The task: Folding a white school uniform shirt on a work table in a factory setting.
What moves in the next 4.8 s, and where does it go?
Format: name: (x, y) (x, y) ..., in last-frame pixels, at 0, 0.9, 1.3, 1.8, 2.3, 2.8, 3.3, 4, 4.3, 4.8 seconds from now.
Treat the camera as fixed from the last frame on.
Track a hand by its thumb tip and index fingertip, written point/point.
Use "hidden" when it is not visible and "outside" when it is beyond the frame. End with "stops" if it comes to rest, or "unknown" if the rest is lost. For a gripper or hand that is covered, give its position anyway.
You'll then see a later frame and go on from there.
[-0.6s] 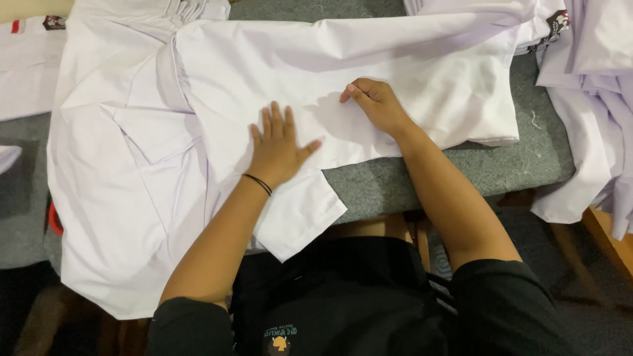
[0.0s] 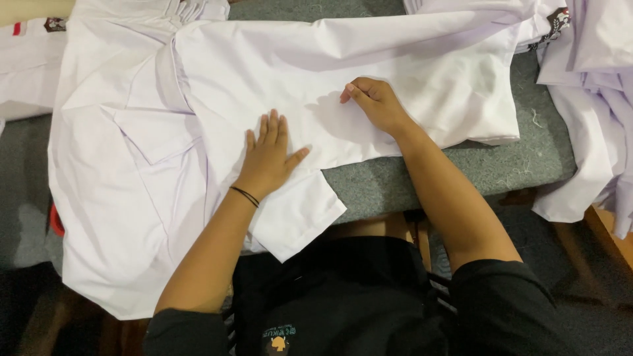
left hand: (307, 149)/(286, 121) (300, 135)/(300, 126) (304, 134)/(303, 135) (358, 187)/(371, 177) (300, 136)/(297, 129) (322, 140)/(321, 144) (333, 143)/(336, 140) (334, 168)/(336, 138) (311, 212)/(329, 198) (255, 210)/(250, 170)

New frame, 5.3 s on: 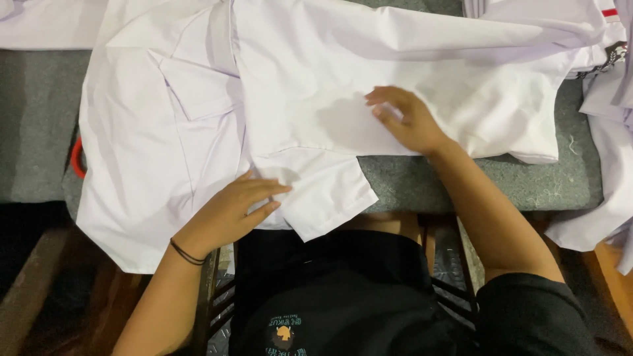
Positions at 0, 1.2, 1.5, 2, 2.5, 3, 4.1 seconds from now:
left hand: (278, 205)/(290, 193) (274, 222)/(290, 179) (290, 222)/(300, 216) (292, 222)/(297, 223) (293, 220)/(298, 220) (294, 211)/(303, 206) (242, 129)/(257, 116)
right hand: (371, 113)/(366, 106) (357, 227)/(337, 204) (359, 252)/(354, 247) (364, 251)/(358, 248) (365, 245)/(362, 241) (365, 205)/(350, 195) (583, 126)/(587, 113)

